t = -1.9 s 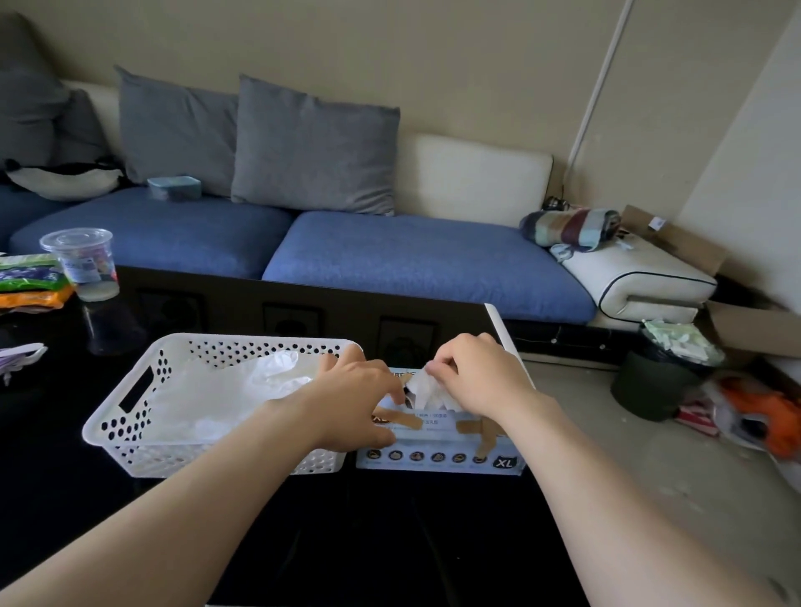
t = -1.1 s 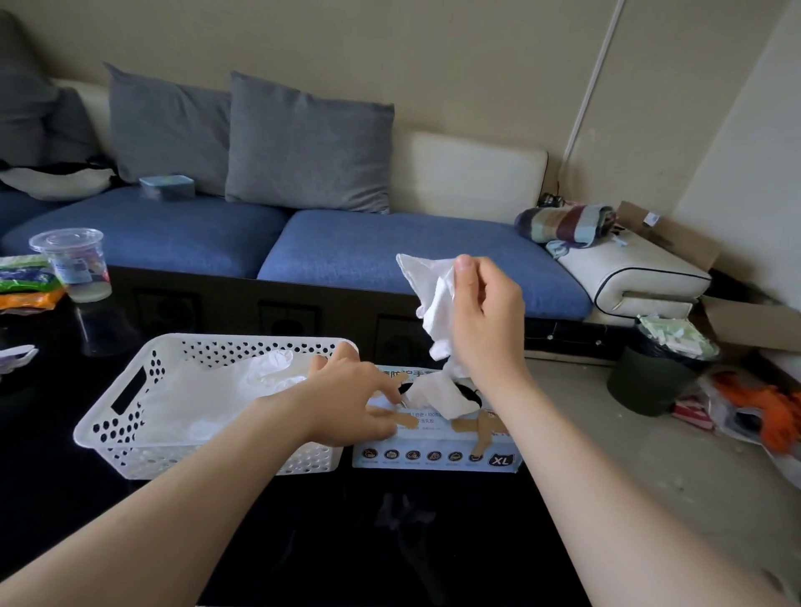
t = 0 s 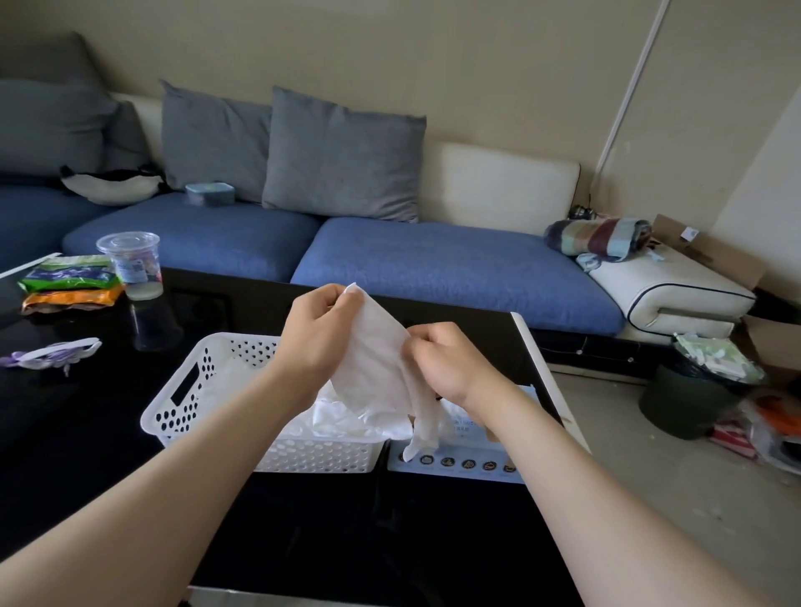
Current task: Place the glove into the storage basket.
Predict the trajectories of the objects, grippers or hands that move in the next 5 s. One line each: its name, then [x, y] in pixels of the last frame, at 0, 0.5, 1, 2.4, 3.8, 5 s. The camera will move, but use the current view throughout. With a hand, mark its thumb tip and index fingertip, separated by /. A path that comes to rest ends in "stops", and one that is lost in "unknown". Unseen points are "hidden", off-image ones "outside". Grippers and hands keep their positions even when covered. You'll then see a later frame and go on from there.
white disposable glove: [378, 369] [322, 379] [249, 378] [268, 393] [247, 399] [330, 401]
left hand: [356, 282]/[352, 318] [303, 313]/[300, 344] [235, 332]/[219, 351] [311, 411]/[311, 408] [294, 418]/[301, 384] [331, 376]/[341, 369]
right hand: [409, 345]/[410, 373] [393, 348]/[382, 359] [337, 341]/[341, 349] [358, 375]/[328, 362] [301, 397]/[339, 392] [384, 383]/[376, 368]

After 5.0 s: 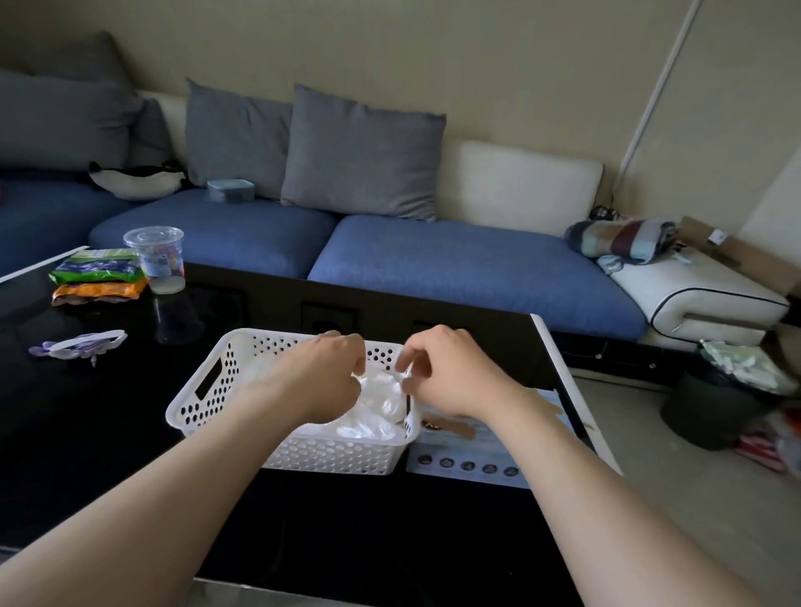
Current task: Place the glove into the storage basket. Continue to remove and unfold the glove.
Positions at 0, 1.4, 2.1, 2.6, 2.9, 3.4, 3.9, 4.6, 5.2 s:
white disposable glove: hidden [495, 330] [423, 359] [442, 370] [416, 392] [344, 374] [285, 381] [309, 391] [319, 392]
left hand: [352, 375]/[362, 367] [442, 347]/[458, 349] [399, 275]/[380, 318] [400, 282]/[398, 323] [368, 314]/[359, 344] [301, 322]/[286, 351] [264, 335]/[238, 347] [321, 404]/[320, 370] [336, 428]/[329, 367]
right hand: [405, 384]/[397, 368] [510, 283]/[517, 325] [436, 351]/[427, 358] [465, 347]/[437, 351] [435, 347]/[454, 374] [382, 327]/[391, 336] [328, 344]/[347, 341] [378, 382]/[360, 359] [396, 378]/[368, 368]

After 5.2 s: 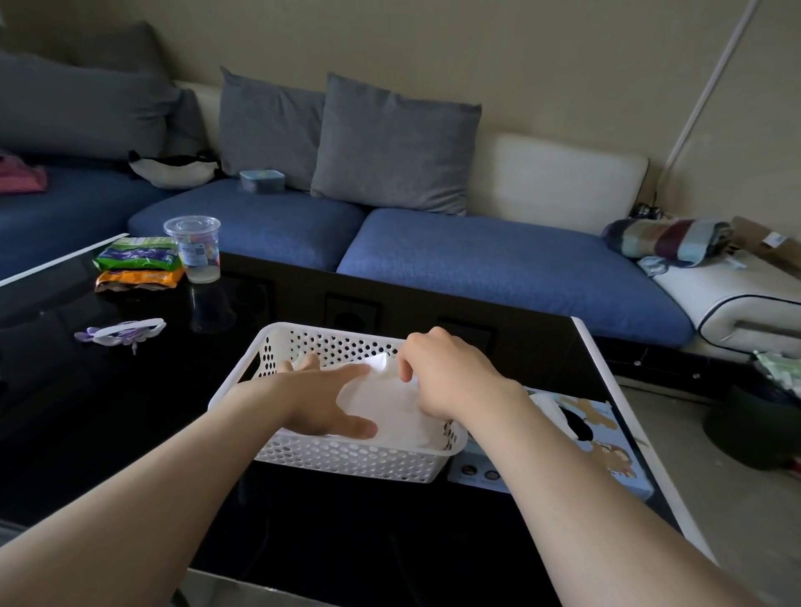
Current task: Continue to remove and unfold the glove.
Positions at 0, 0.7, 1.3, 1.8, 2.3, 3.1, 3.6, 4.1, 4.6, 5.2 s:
white disposable glove: [388, 407] [429, 422] [429, 422] [429, 422] [429, 422] [429, 422] [429, 422] [429, 422] [429, 422] hidden
white disposable glove: [553, 413] [553, 413] [539, 413] [541, 405] [556, 360] [520, 371] [469, 378] [480, 403] [446, 405] [366, 387]
left hand: [377, 431]/[368, 366] [380, 374]/[354, 363] [502, 429]/[504, 393] [503, 442]/[508, 416] [498, 447]/[514, 408] [480, 307]/[481, 333] [440, 277]/[438, 317] [470, 324]/[462, 355] [397, 324]/[370, 356] [318, 330]/[298, 353]
right hand: [440, 382]/[411, 370] [431, 377]/[419, 367] [533, 414]/[516, 397] [545, 366]/[557, 392] [595, 305]/[595, 342] [540, 289]/[545, 340] [489, 354]/[484, 376] [510, 374]/[494, 378] [474, 350]/[471, 355] [394, 336]/[410, 343]

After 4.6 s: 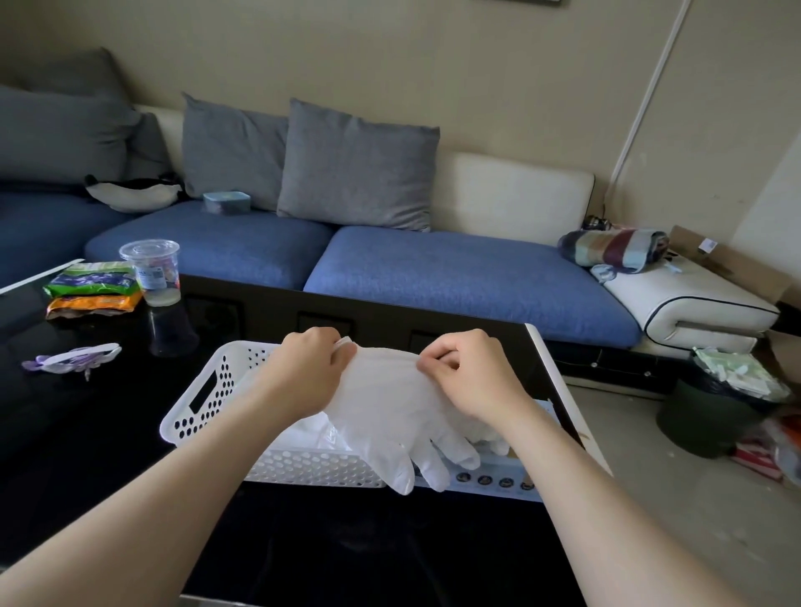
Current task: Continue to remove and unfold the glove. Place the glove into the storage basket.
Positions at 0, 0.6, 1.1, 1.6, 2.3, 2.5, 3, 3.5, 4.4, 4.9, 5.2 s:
white disposable glove: [394, 411] [318, 398] [302, 411] [321, 421] [321, 408] [324, 410] [297, 403] stops
white disposable glove: [488, 421] [488, 421] [488, 421] [488, 421] [488, 421] [488, 421] [488, 421] [492, 416] [517, 341] [483, 377] [441, 382]
left hand: [348, 337]/[322, 368] [273, 346]/[254, 370] [258, 354]/[231, 355] [310, 395]/[300, 376] [320, 424]/[289, 397] [315, 383]/[294, 359] [374, 368]/[370, 380] [463, 427]/[456, 405] [465, 436]/[478, 411] [442, 318]/[435, 346] [405, 286]/[405, 317]
right hand: [421, 357]/[418, 362] [346, 348]/[362, 355] [333, 351]/[337, 351] [321, 399]/[331, 367] [344, 449]/[357, 426] [336, 437]/[354, 406] [439, 416]/[442, 390] [506, 388]/[495, 395] [540, 298]/[525, 311] [472, 296]/[460, 304] [427, 331]/[429, 307]

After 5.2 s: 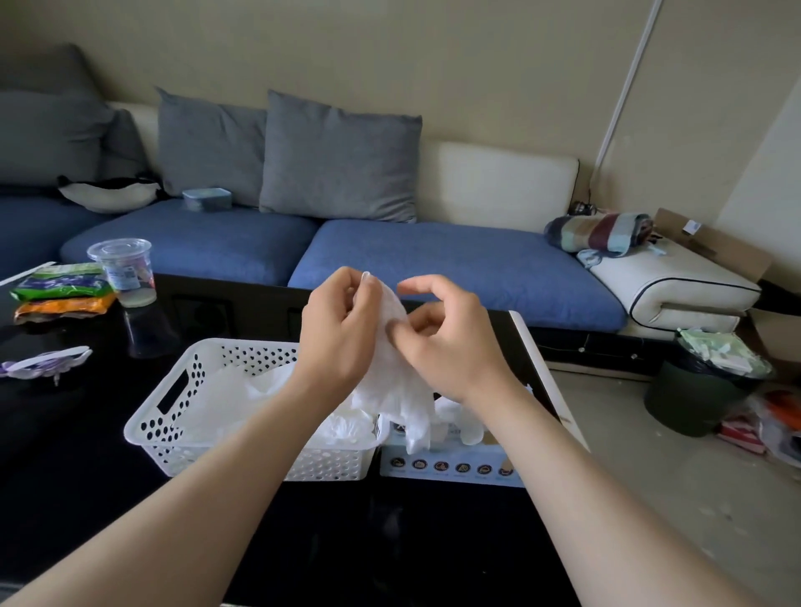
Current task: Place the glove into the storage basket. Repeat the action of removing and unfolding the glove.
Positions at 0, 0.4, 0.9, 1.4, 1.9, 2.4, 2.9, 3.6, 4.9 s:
white disposable glove: [394, 369] [379, 375] [329, 405] [255, 389] [245, 400] [259, 402] stops
white disposable glove: [461, 419] [461, 419] [461, 419] [461, 419] [461, 419] [461, 419] [455, 412] [448, 402] [437, 383]
left hand: [371, 275]/[373, 306] [357, 279]/[359, 313] [325, 337]/[309, 355] [242, 339]/[215, 372] [224, 360]/[211, 340] [293, 413]/[290, 379] [295, 356]/[296, 369] [417, 414]/[418, 394] [425, 359]/[430, 363]
right hand: [395, 320]/[397, 296] [424, 345]/[424, 355] [381, 352]/[374, 355] [335, 333]/[328, 330] [333, 343]/[325, 337] [303, 440]/[304, 382] [328, 394]/[331, 373] [456, 378]/[459, 397] [450, 332]/[451, 347]

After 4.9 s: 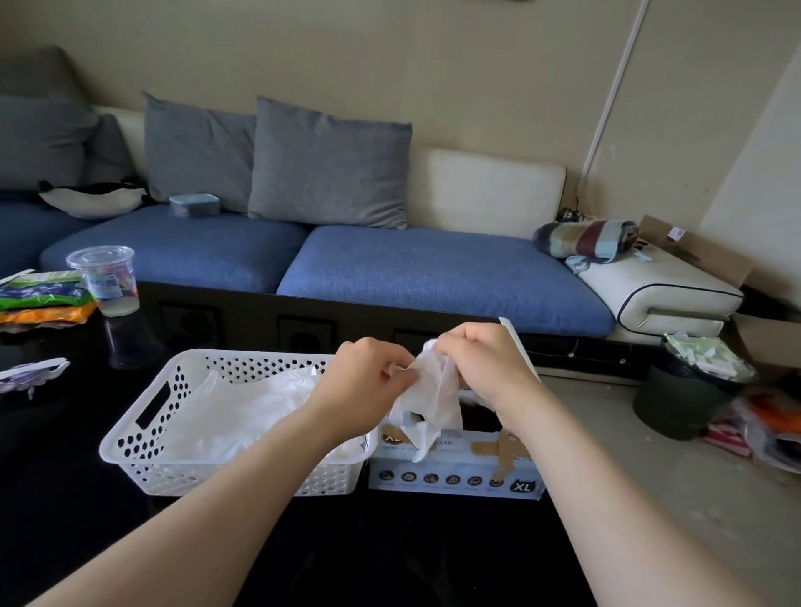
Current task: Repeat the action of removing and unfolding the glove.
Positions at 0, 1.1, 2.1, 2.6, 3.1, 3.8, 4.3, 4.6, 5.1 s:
white disposable glove: [425, 394] [434, 377] [337, 400] [260, 409] [258, 417] [296, 420] [288, 413] [237, 411] [237, 411]
left hand: [413, 369]/[419, 373] [413, 321]/[432, 347] [295, 327]/[279, 355] [223, 375]/[196, 380] [239, 381]/[227, 363] [285, 448]/[291, 392] [288, 444]/[293, 392] [313, 400]/[318, 388] [399, 431]/[401, 402]
right hand: [439, 342]/[439, 357] [444, 298]/[431, 315] [362, 350]/[354, 365] [292, 353]/[306, 365] [299, 370]/[283, 370] [348, 418]/[309, 389] [343, 426]/[323, 425] [381, 394]/[360, 390] [450, 438]/[431, 414]

